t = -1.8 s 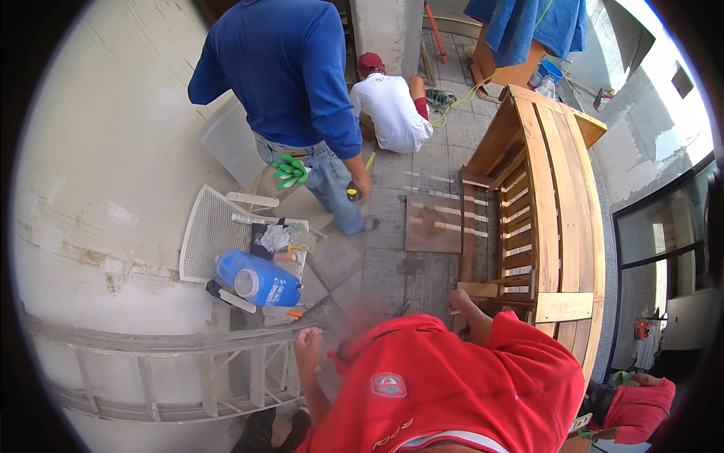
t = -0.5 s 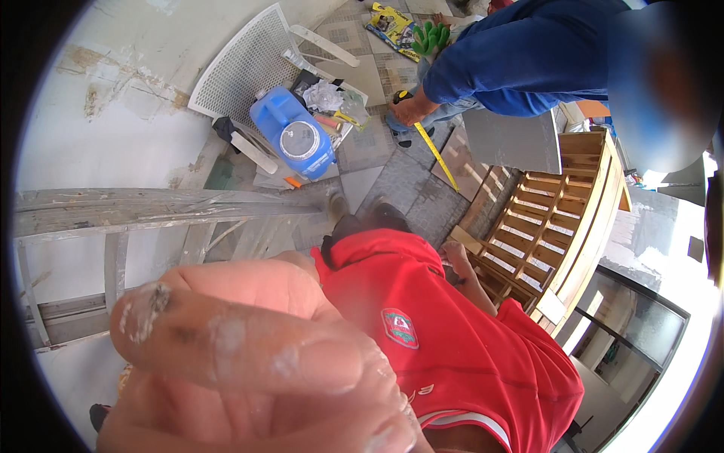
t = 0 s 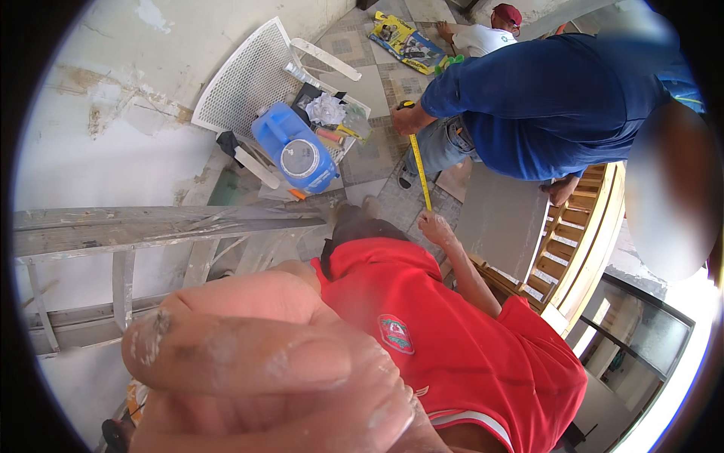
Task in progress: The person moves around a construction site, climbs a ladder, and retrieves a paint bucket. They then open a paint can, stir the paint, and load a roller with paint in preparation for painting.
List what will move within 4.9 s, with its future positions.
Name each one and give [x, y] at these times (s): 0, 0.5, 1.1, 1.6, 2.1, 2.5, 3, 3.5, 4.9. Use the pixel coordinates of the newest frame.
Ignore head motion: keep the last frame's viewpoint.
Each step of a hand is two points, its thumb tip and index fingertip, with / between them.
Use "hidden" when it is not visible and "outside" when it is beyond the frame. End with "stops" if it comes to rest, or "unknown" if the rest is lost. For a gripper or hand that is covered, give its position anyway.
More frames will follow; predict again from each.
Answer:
left hand: outside [102, 175]/[42, 132] [196, 157]/[187, 151] [272, 59]/[261, 56] [399, 31]/[391, 33] [368, 55]/[364, 59] [377, 208]/[379, 205] [397, 213]/[397, 206] [413, 222]/[413, 219]
right hand: [421, 221]/[421, 224] [364, 133]/[368, 134] [416, 170]/[415, 171] [435, 140]/[433, 142] [466, 110]/[467, 113] [463, 91]/[463, 94] [409, 57]/[409, 61] [418, 80]/[420, 83] [413, 70]/[413, 73]

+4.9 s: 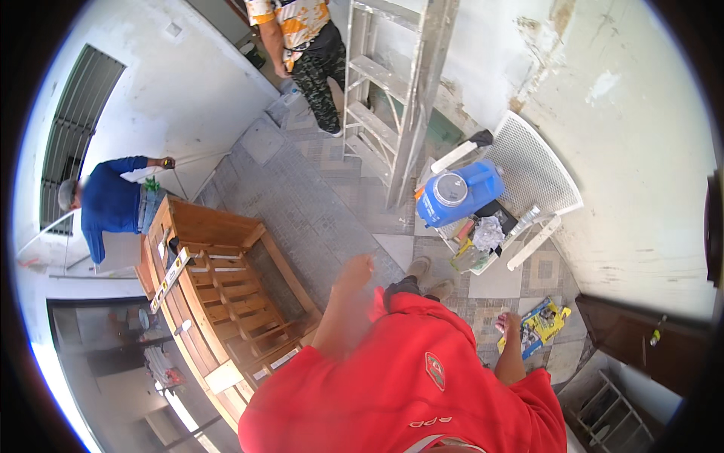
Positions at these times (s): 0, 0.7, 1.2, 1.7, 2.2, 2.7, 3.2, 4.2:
left hand: [367, 267]/[369, 268] [385, 226]/[388, 230] [442, 248]/[441, 254] [505, 286]/[502, 290] [558, 295]/[556, 299] [592, 284]/[590, 288] [603, 283]/[601, 286] [632, 330]/[629, 332]
right hand: [505, 312]/[502, 313] [444, 358]/[444, 358] [440, 372]/[437, 371] [429, 373]/[427, 372] [453, 366]/[452, 368] [500, 354]/[499, 352] [525, 376]/[522, 373] [601, 370]/[599, 371]

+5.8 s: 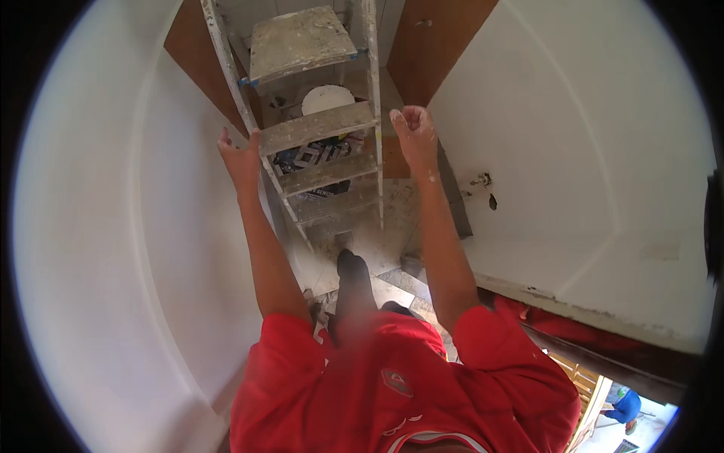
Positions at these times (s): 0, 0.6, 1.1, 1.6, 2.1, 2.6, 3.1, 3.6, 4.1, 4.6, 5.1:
paint-spattered aluminum stepladder: [317, 125] [313, 118] [317, 120] [318, 118] [315, 107] [311, 55] [281, 113] stops
left hand: [255, 129]/[226, 128] [256, 106]/[257, 108] [258, 105]/[259, 110] [264, 104]/[265, 110] [263, 103]/[260, 104] [265, 112]/[258, 102] [276, 169]/[280, 169] [306, 152]/[307, 149] [308, 150]/[307, 149] [297, 144]/[302, 143] [303, 148]/[308, 146]
right hand: [394, 115]/[405, 114] [364, 67]/[365, 70] [374, 68]/[374, 68] [387, 67]/[387, 68] [392, 66]/[393, 65] [409, 86]/[422, 93] [314, 206]/[316, 213] [316, 224]/[320, 229] [303, 223]/[306, 226] [298, 149]/[308, 146] [304, 133]/[310, 133]

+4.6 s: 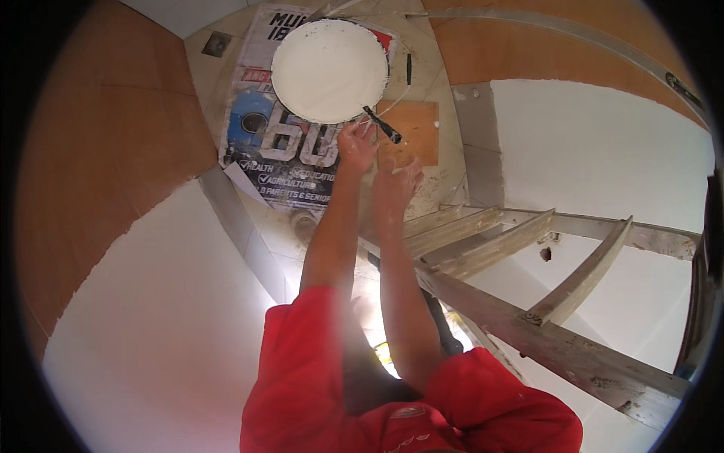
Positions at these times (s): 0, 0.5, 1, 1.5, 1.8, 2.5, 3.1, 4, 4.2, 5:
bucket of white paint: [329, 71] [329, 71] [329, 71] [329, 71] [329, 71] [323, 69] [327, 80] [333, 202] [328, 205] [341, 243]
black-handled paint roller: [384, 126] [392, 113] [304, 56] [225, 72] [238, 68] [246, 80] [244, 101] [263, 242] [259, 249] [292, 303]
left hand: [361, 122]/[365, 118] [362, 123]/[371, 120] [373, 123]/[376, 121] [373, 123]/[375, 118] [366, 130]/[368, 121] [341, 132]/[350, 130] [326, 292]/[318, 288] [333, 374]/[332, 370] [349, 383]/[348, 379] [424, 388]/[426, 381]
right hand: [392, 161]/[411, 156] [395, 117]/[406, 118] [306, 63]/[312, 50] [236, 80]/[235, 73] [245, 81]/[245, 75] [371, 42]/[367, 57] [351, 63]/[350, 81] [334, 209]/[336, 225] [328, 207]/[338, 224] [330, 243]/[339, 251]

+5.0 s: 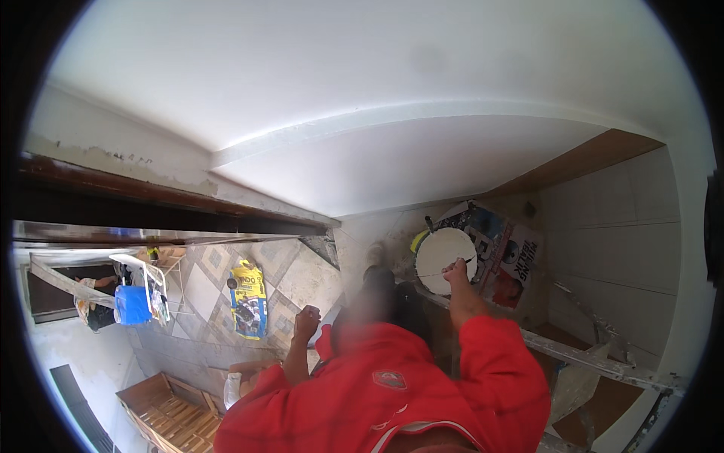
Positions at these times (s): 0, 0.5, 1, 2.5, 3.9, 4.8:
bucket of white paint: [445, 260] [411, 249] [384, 252] [318, 288] [229, 289] [191, 291]
black-handled paint roller: [430, 224] [375, 228] [337, 260] [323, 329] [236, 322] [194, 298]
left hand: [317, 308]/[317, 310] [303, 322]/[308, 324] [309, 323]/[314, 324] [297, 362]/[301, 358] [240, 374]/[243, 371] [177, 408]/[176, 405]
right hand: [458, 255]/[457, 259] [424, 246]/[426, 253] [390, 244]/[393, 249] [312, 284]/[313, 284] [221, 287]/[222, 287] [174, 281]/[171, 283]

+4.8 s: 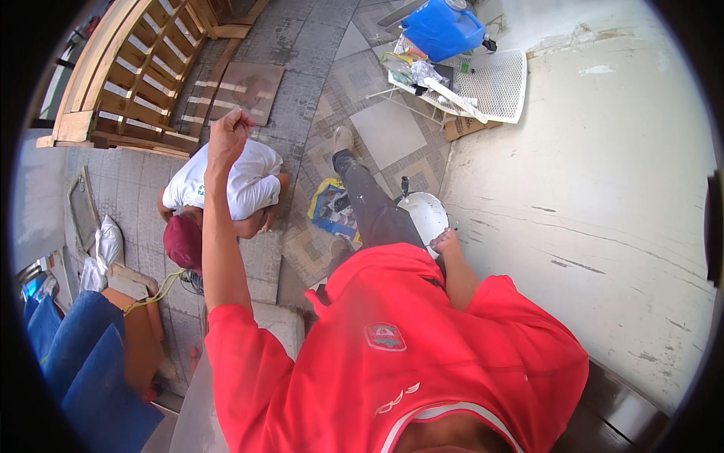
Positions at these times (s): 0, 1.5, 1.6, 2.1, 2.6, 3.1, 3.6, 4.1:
bucket of white paint: [423, 220] [373, 63] [372, 58] [369, 6] outside outside outside outside
black-handled paint roller: [405, 187] [387, 47] [385, 43] [392, 0] outside outside outside outside
right hand: [452, 227]/[455, 231] [362, 76]/[365, 83] [362, 70]/[364, 77] [357, 11]/[359, 15] outside outside outside outside

